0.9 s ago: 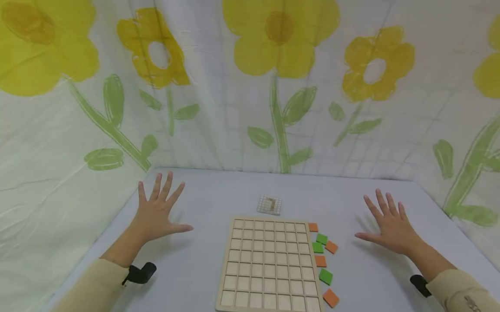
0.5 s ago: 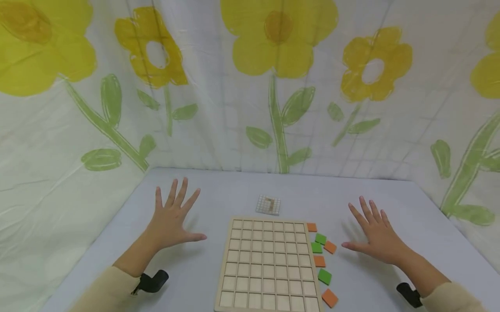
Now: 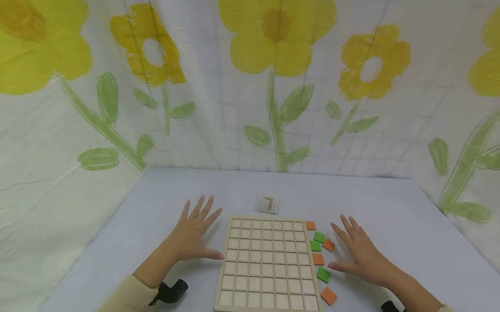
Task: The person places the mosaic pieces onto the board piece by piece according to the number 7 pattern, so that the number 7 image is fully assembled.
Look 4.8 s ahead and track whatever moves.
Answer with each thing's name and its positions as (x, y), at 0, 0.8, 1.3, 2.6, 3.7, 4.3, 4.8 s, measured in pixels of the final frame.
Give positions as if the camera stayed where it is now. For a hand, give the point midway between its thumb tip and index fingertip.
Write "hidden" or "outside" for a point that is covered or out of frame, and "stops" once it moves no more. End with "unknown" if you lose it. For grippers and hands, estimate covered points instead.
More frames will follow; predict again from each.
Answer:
orange square mosaic tile: (329, 296) (329, 296) (328, 297) (320, 268) (272, 234) (258, 229) (256, 232)
left hand: (219, 232) (233, 249) stops
right hand: (326, 243) (324, 280) (322, 295) (316, 271) (269, 236) (253, 230) (252, 232)

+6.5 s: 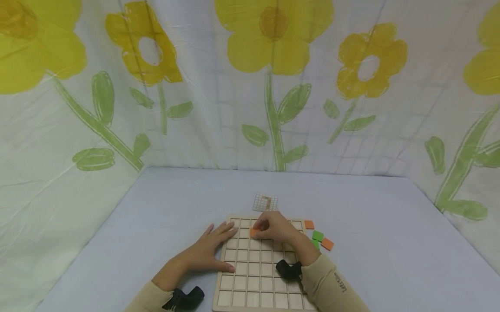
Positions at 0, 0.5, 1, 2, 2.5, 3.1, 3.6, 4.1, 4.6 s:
green square mosaic tile: (322, 275) (322, 275) (322, 275) (322, 275) (322, 275) (322, 273) (324, 272) (324, 262) (305, 250)
right hand: (249, 233) (253, 227) (280, 223) (320, 253) (322, 271) (320, 274) (321, 275) (320, 266) (303, 253)

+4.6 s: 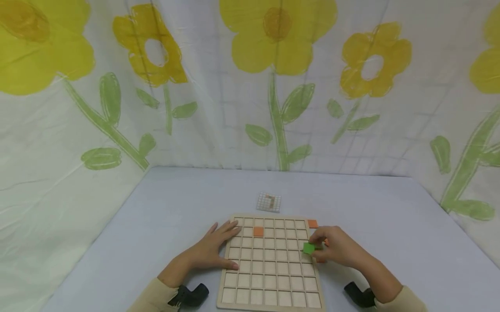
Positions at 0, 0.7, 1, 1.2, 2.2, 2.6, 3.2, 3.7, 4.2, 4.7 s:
green square mosaic tile: (309, 249) (280, 233) (274, 231) (271, 230) stops
right hand: (306, 251) (278, 235) (273, 232) (269, 232) (266, 232) (266, 233) (266, 233) (266, 233) (275, 229) (295, 238)

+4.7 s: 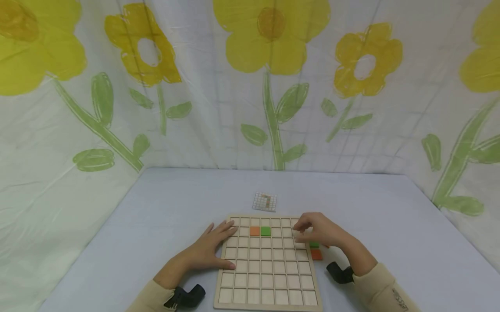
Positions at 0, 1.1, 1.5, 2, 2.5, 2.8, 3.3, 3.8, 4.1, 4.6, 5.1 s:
orange square mosaic tile: (316, 254) (317, 254) (316, 254) (317, 253) (304, 242) (298, 238) (286, 233) (280, 228) (277, 229) stops
right hand: (291, 236) (312, 256) (313, 255) (313, 253) (301, 243) (294, 239) (283, 234) (276, 229) (274, 230) stops

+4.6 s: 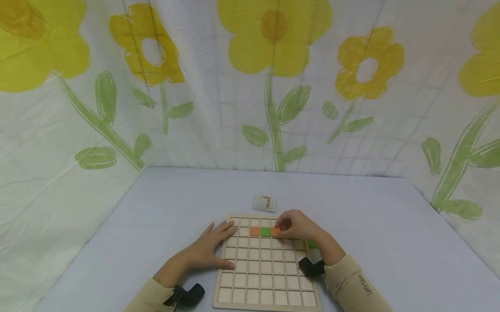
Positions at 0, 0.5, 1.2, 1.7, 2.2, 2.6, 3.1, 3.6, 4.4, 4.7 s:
right hand: (272, 233) (272, 233) (273, 232) (285, 229) (302, 239) (308, 243) (310, 244) (311, 247) (310, 244) (302, 243)

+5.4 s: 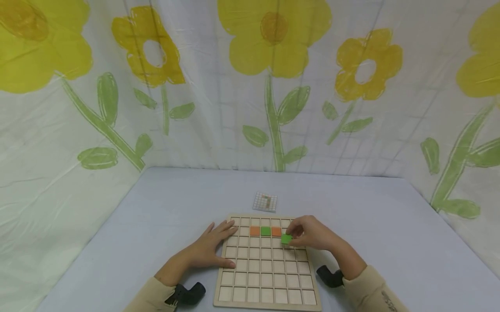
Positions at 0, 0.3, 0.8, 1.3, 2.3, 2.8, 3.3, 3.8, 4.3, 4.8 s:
right hand: (284, 241) (279, 241) (275, 242) (275, 243) (282, 237) (297, 236) (314, 238) (325, 241) stops

